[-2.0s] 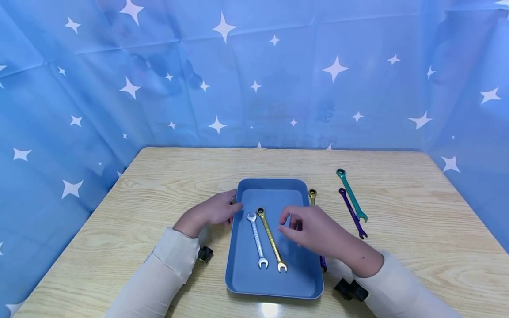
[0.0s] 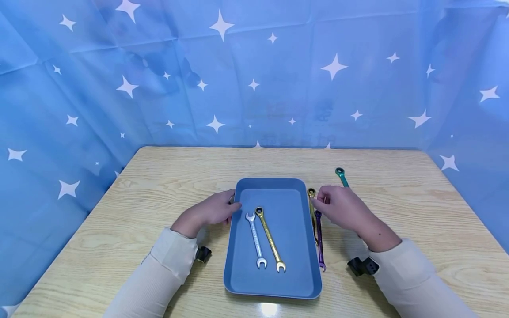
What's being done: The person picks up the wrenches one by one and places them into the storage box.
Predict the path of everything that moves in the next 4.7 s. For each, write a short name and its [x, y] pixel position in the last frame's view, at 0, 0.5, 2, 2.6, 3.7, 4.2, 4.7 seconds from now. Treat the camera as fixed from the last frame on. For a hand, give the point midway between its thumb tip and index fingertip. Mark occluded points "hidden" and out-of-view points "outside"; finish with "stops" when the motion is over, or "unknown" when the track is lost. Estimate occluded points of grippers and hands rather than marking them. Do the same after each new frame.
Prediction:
purple ratchet wrench: [321, 240] [321, 240] [327, 238] [329, 237] [335, 238] [335, 238] [335, 224]
right hand: [323, 206] [325, 213] [328, 222] [332, 226] [333, 228] [332, 226] [328, 214]

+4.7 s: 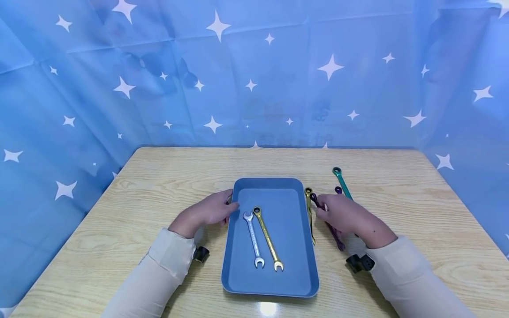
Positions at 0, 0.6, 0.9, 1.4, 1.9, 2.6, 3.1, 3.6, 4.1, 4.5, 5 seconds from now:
purple ratchet wrench: [328, 223] [326, 212] [326, 209] [321, 205] [317, 206] [303, 211] [298, 215] [295, 220] [292, 222] [289, 225] [288, 228]
right hand: [325, 213] [325, 204] [324, 200] [321, 196] [317, 196] [306, 204] [302, 209] [301, 214] [297, 219] [295, 223] [293, 226]

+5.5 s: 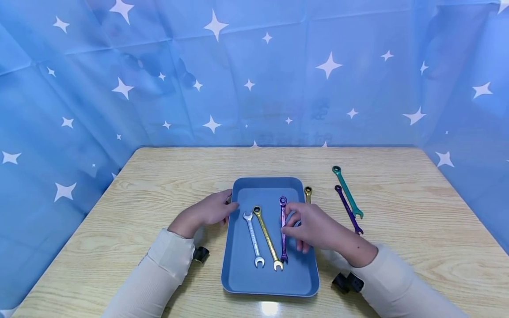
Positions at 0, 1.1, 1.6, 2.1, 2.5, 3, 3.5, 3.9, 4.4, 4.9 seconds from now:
purple ratchet wrench: [284, 231] [280, 236] [278, 235] [276, 234] [277, 237] stops
right hand: [289, 228] [285, 232] [282, 230] [278, 228] [278, 228] [278, 230] [278, 232] [279, 222] [299, 198] [313, 190]

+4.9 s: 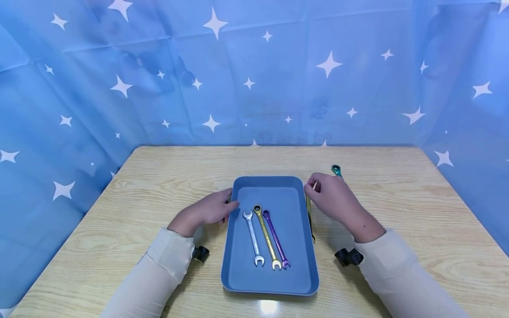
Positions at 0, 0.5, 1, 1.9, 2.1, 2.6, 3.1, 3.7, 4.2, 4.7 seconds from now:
large gold ratchet wrench: [310, 215] [310, 215] [310, 215] [313, 216] [314, 217] [316, 217] [319, 218] [320, 216] [321, 216] [318, 211]
right hand: [313, 189] [318, 194] [317, 202] [322, 211] [323, 212] [324, 212] [325, 213] [326, 211] [326, 211] [324, 206]

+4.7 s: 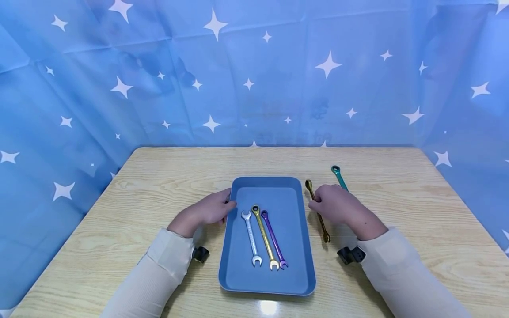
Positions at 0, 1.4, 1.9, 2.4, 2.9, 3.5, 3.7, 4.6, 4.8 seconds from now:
large gold ratchet wrench: [318, 211] [300, 212] [295, 213] [291, 217] [289, 223] [290, 228] [291, 231] [289, 237] [289, 239]
right hand: [324, 206] [307, 209] [302, 212] [299, 216] [296, 223] [297, 229] [297, 231] [295, 236] [295, 237]

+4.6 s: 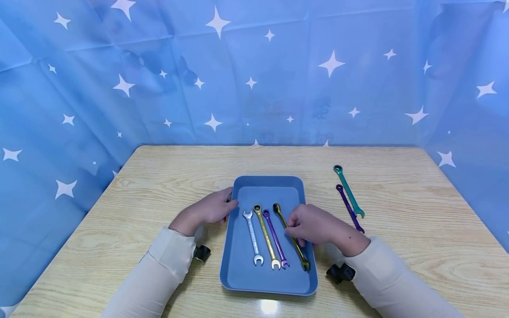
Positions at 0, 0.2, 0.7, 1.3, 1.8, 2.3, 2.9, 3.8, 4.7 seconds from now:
right hand: [297, 236] [297, 236] [296, 235] [295, 235] [295, 226] [307, 210] [327, 197] [345, 198] [352, 208]

